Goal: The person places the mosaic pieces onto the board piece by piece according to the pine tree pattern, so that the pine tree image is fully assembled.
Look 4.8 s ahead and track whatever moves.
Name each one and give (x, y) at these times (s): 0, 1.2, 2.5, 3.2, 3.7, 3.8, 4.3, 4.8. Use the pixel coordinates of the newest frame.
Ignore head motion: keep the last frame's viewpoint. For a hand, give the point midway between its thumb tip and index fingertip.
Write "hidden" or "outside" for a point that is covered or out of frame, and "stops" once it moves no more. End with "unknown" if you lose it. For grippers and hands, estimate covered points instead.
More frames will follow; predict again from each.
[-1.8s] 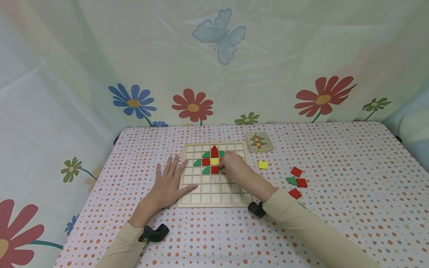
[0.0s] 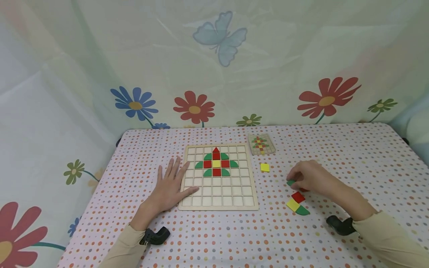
green quarter-circle tile: (292, 183) (255, 172) (197, 181) stops
right hand: (299, 185) (262, 177) (205, 179) (205, 181) (205, 183) (207, 182) (256, 187) (305, 188)

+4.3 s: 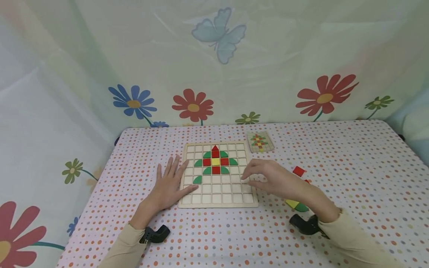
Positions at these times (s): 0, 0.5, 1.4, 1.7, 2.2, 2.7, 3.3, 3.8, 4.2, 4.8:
red square tile: (307, 182) (307, 182) (305, 184) (306, 184) (303, 182) (238, 175) (207, 178) stops
right hand: (255, 184) (304, 185) (313, 187) (312, 187) (311, 184) (246, 175) (215, 176) (213, 178) (213, 180) (217, 180)

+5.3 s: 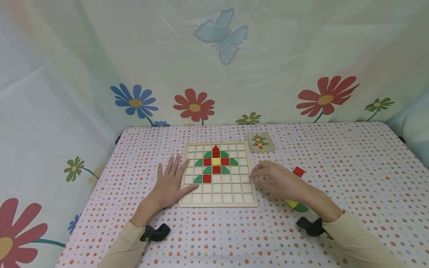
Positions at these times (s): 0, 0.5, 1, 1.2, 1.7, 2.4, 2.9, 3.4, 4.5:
yellow square tile: (264, 165) (264, 165) (262, 165) (262, 164) (263, 164) (226, 173) (216, 177) stops
right hand: (261, 183) (271, 168) (270, 166) (270, 166) (270, 166) (233, 176) (223, 176) (223, 177) (245, 179)

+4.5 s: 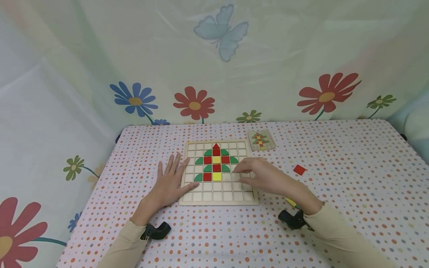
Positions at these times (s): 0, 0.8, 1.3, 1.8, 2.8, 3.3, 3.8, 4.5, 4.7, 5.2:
red square tile: (300, 170) (298, 167) (300, 166) (299, 165) (236, 174) (226, 175) stops
right hand: (246, 178) (301, 168) (307, 166) (307, 166) (246, 173) (234, 175) (234, 175) (235, 177) (241, 179) (288, 203)

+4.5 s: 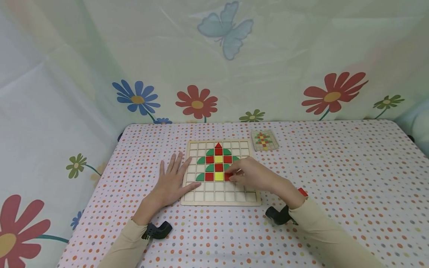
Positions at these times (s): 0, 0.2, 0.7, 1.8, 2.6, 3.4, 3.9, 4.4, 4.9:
green quarter-circle tile: hidden hidden hidden (303, 205) (263, 185) (243, 185) (237, 172) (238, 177) (238, 177)
right hand: (237, 178) (243, 179) (291, 204) (312, 206) (270, 189) (251, 188) (245, 175) stops

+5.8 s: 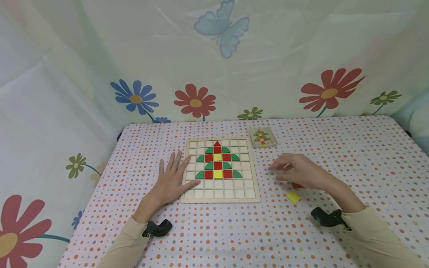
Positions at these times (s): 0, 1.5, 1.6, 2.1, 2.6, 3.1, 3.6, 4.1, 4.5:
red square tile: (297, 185) (295, 180) (292, 177) (240, 171) (218, 183) stops
right hand: (280, 175) (304, 181) (300, 179) (247, 174) (225, 181) (224, 182) (224, 185) stops

